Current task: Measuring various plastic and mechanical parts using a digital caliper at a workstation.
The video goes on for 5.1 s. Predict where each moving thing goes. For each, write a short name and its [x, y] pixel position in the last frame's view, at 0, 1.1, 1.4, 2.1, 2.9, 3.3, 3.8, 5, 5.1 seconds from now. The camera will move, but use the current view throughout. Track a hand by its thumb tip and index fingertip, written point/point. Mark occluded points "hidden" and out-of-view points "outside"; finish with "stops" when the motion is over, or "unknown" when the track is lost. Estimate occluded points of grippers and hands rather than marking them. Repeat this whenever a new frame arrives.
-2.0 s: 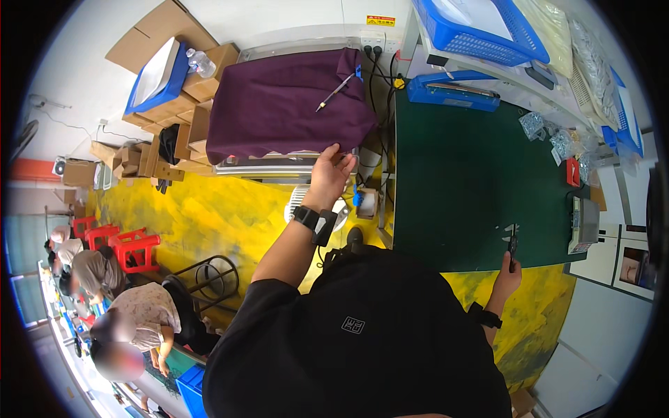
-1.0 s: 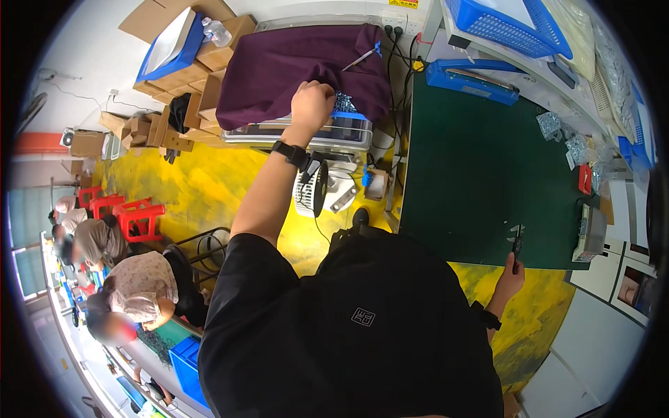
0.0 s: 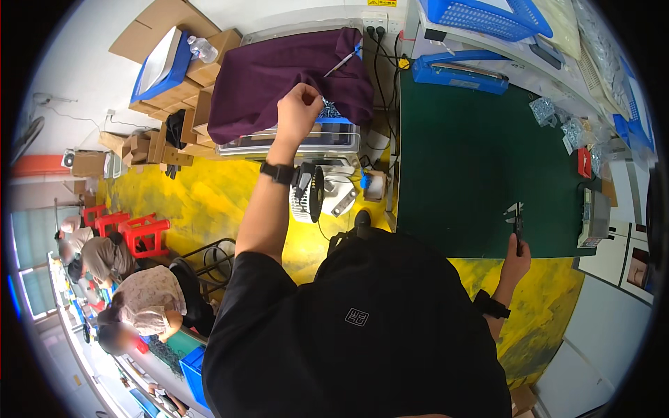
digital caliper: [518, 228] [478, 191] [481, 194] [480, 198] [477, 202] stops
small metal part: [318, 98] [441, 191] [444, 194] [443, 197] [438, 203] [437, 200] [435, 202] [429, 204] [428, 204]
left hand: [323, 101]/[322, 100] [437, 188]/[434, 178] [439, 190]/[437, 178] [436, 192]/[445, 192] [437, 197]/[442, 199] [436, 196]/[439, 197] [432, 197]/[437, 199] [421, 191]/[430, 194] [421, 192]/[431, 195]
right hand: [514, 233]/[516, 241] [479, 204]/[492, 202] [480, 206]/[497, 205] [477, 211]/[497, 206] [472, 213]/[494, 209] stops

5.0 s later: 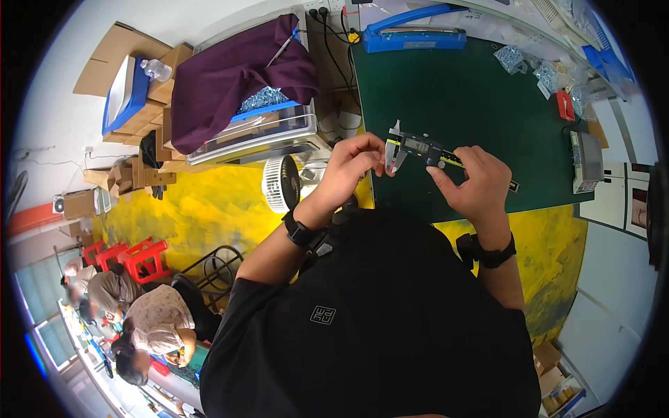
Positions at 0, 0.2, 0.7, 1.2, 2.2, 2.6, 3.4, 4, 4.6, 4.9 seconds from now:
digital caliper: [436, 154] [436, 154] [434, 154] [432, 154] [464, 144] [483, 177] [484, 294] [488, 347] [464, 367] [470, 365]
left hand: [376, 155]/[388, 157] [377, 157]/[389, 157] [386, 158]/[394, 160] [391, 161]/[396, 159] [342, 136]/[342, 137] [280, 103]/[284, 108] [339, 209]/[335, 211] [333, 229]/[331, 225] [466, 229]/[462, 228] [512, 227]/[510, 227]
right hand: [435, 167]/[458, 157] [436, 167]/[458, 156] [435, 169]/[456, 158] [434, 169]/[456, 158] [461, 155]/[479, 161] [481, 185]/[491, 195] [480, 298]/[472, 312] [486, 349]/[474, 353] [465, 369]/[451, 371] [471, 366]/[458, 367]

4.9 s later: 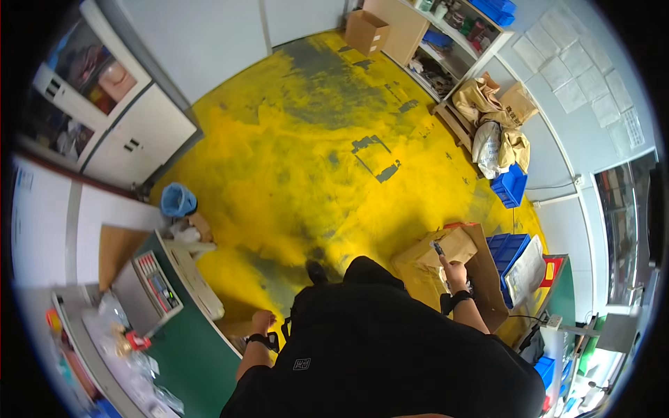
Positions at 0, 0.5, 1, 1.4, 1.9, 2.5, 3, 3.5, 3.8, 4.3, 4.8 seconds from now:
digital caliper: [440, 253] [415, 233] [404, 106] [400, 120] [402, 70] [384, 67] [391, 75] [396, 84] [400, 85] stops
left hand: [270, 312]/[271, 313] [244, 200]/[246, 203] [259, 139]/[257, 142] [276, 55]/[276, 57] [305, 23]/[304, 25] [384, 25]/[378, 23] [434, 66]/[430, 65] [439, 66]/[435, 66] [436, 64]/[433, 65] [439, 61]/[438, 62] [441, 62]/[439, 63]
right hand: [441, 258]/[447, 269] [414, 232]/[414, 244] [405, 107]/[409, 123] [398, 118]/[395, 129] [400, 66]/[398, 76] [384, 62]/[373, 66] [391, 72]/[384, 71] [396, 80]/[391, 78] [400, 81]/[396, 79] stops

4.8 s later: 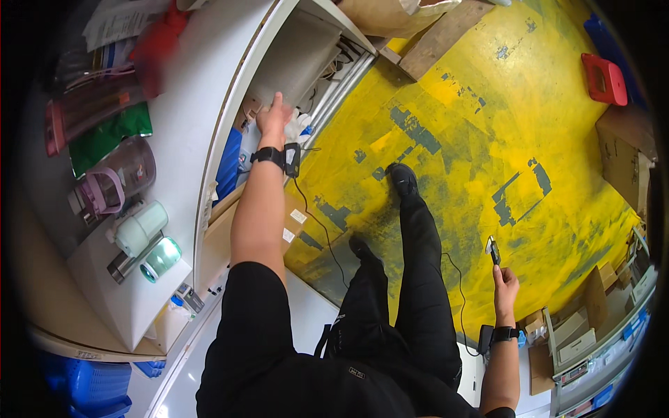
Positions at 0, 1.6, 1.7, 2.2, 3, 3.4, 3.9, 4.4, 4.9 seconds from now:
digital caliper: [495, 255] outside outside outside outside stops
clear slotted plastic plate: [295, 65] outside outside outside outside stops
left hand: [280, 95]/[284, 99] outside outside outside outside stops
right hand: [496, 266]/[499, 281] outside outside outside outside stops

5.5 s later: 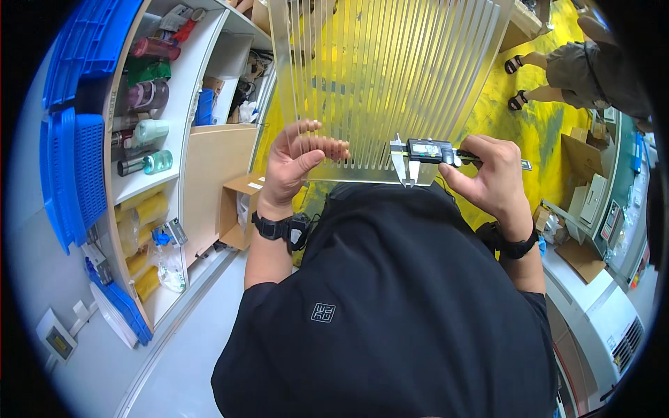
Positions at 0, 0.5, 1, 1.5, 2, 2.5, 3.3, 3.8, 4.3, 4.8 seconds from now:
digital caliper: [446, 155] [448, 155] [447, 157] [446, 160] [447, 162] [444, 163] [443, 167] [446, 171] [440, 178] [446, 173]
left hand: [320, 155]/[317, 120] [321, 156]/[318, 122] [319, 158]/[318, 123] [320, 160]/[318, 127] [317, 163]/[315, 127] [313, 164]/[310, 130] [315, 168]/[312, 132] [316, 170]/[314, 136] [317, 161]/[314, 130] unknown

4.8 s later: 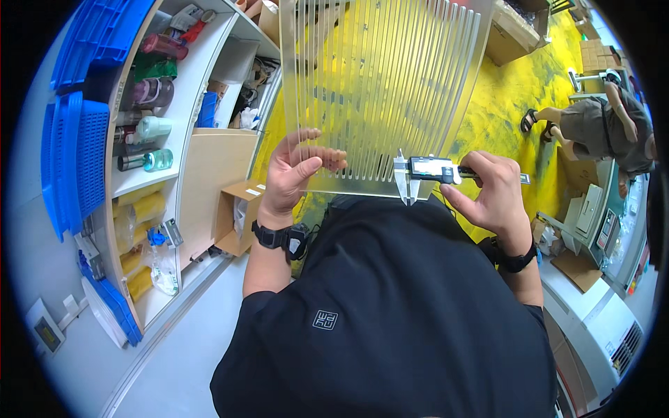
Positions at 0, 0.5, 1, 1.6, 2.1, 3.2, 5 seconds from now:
clear slotted plastic plate: [380, 87] [380, 90] [380, 90] [379, 89] [376, 88] [377, 86] [372, 100]
right hand: [448, 188]/[472, 174] [448, 186]/[472, 175] [450, 185]/[477, 176] [453, 181]/[473, 168] [449, 181]/[471, 167] [449, 174]/[470, 161] [444, 189]/[468, 173]

